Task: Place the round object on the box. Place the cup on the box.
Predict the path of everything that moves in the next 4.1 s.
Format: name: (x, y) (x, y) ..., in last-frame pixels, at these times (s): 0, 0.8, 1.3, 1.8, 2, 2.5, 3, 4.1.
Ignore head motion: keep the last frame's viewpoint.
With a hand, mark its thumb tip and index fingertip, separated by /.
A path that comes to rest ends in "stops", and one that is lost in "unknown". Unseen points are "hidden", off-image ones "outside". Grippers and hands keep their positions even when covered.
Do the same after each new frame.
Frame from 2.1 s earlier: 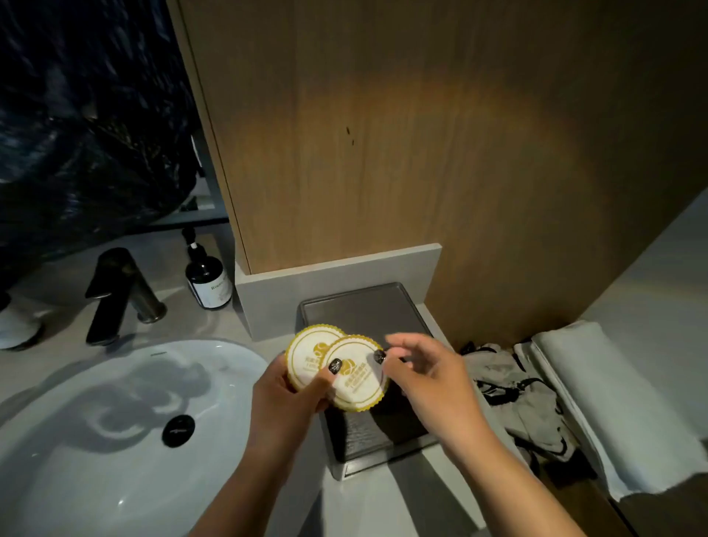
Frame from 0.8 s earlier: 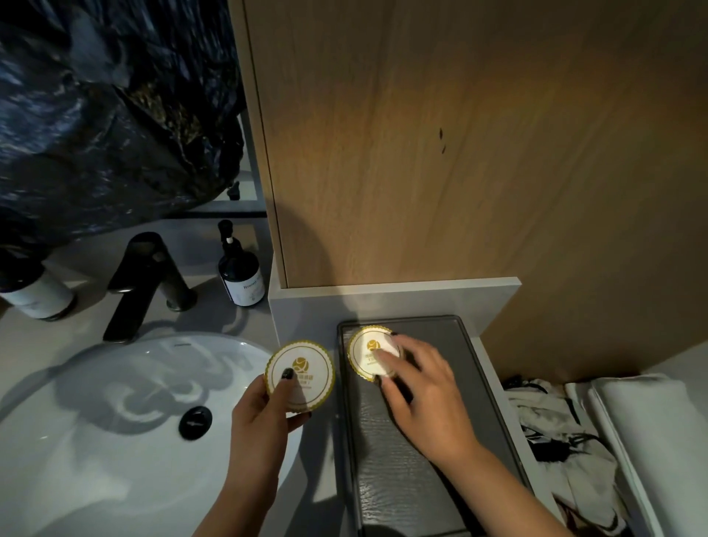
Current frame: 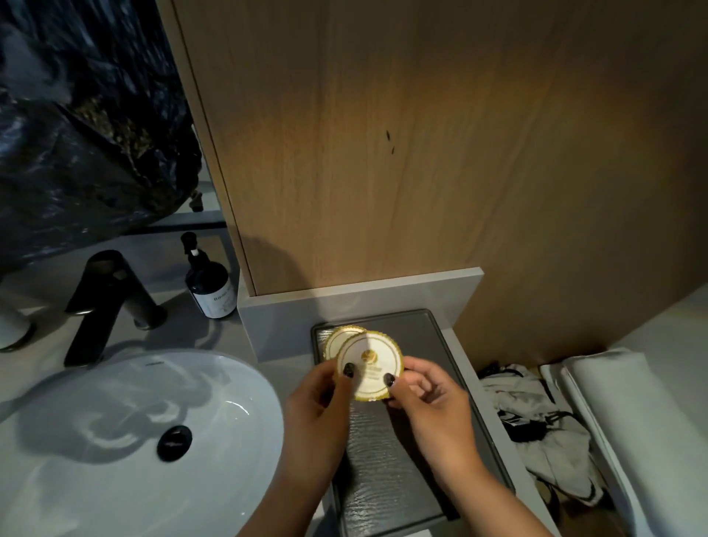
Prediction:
round white coaster with gold rim: (343, 340) (352, 349) stops
round white coaster with gold rim: (370, 365) (414, 339) stops
left hand: (351, 372)/(357, 362) (379, 408)/(363, 369) (380, 407)/(363, 369) (377, 405)/(361, 362) (363, 408)/(347, 349) outside/(295, 467) outside unknown
right hand: (390, 383)/(394, 363) (414, 380)/(410, 358) (412, 386)/(406, 358) (413, 395)/(421, 349) (412, 410)/(425, 355) (415, 518)/(413, 427) outside unknown

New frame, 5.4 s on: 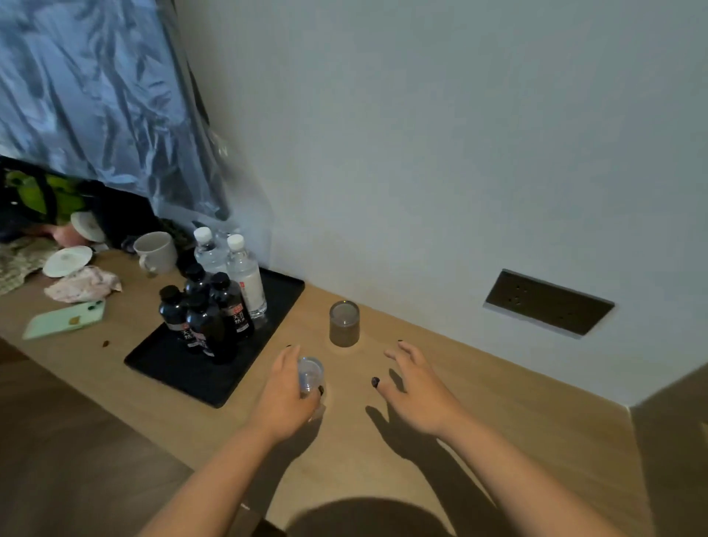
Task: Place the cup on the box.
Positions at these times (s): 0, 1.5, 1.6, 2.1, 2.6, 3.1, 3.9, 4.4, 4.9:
clear iridescent glass cup: (310, 380) (336, 330) (355, 326) (567, 491) hidden hidden hidden hidden hidden
dark smoked glass cup: (344, 323) (407, 334) (448, 347) outside hidden hidden hidden hidden hidden
left hand: (321, 388)/(296, 344) (334, 310)/(344, 314) (356, 306)/(366, 308) (579, 441)/(603, 452) unknown
right hand: (377, 376)/(386, 347) (417, 315)/(415, 316) (458, 325)/(452, 325) outside unknown

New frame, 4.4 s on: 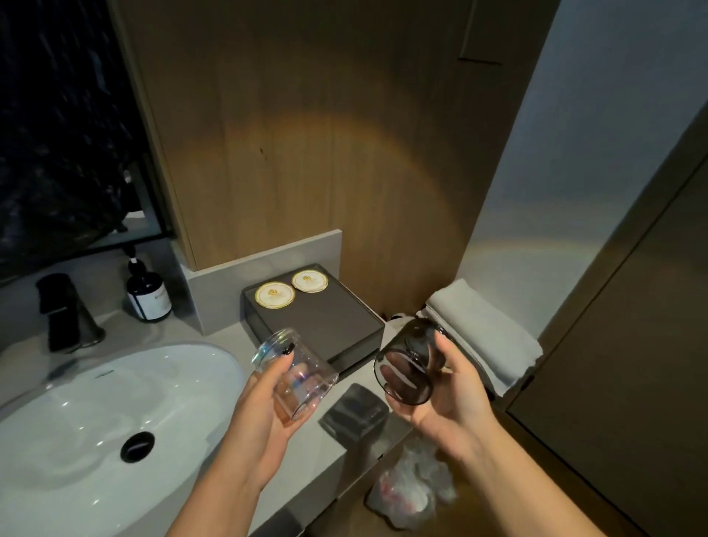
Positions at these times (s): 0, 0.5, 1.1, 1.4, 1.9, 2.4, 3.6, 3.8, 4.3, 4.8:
clear iridescent glass cup: (295, 371) (269, 313) (267, 273) (271, 276) (272, 276) stops
dark smoked glass cup: (410, 361) (356, 309) (342, 286) (340, 289) (343, 286) (343, 285) (315, 257) (314, 259) (312, 264) (310, 264)
left hand: (291, 357)/(293, 349) (269, 305)/(270, 304) (289, 283)/(256, 265) (292, 290)/(261, 268) (291, 287)/(260, 264) (294, 289)/(263, 265) (292, 298)/(254, 282) stops
right hand: (427, 334)/(404, 345) (374, 284)/(353, 295) (342, 279)/(344, 274) (343, 281)/(342, 278) (347, 274)/(341, 276) (349, 274)/(340, 276) (308, 260)/(318, 238) (306, 264)/(316, 240) (305, 270)/(316, 246) (302, 272)/(314, 248)

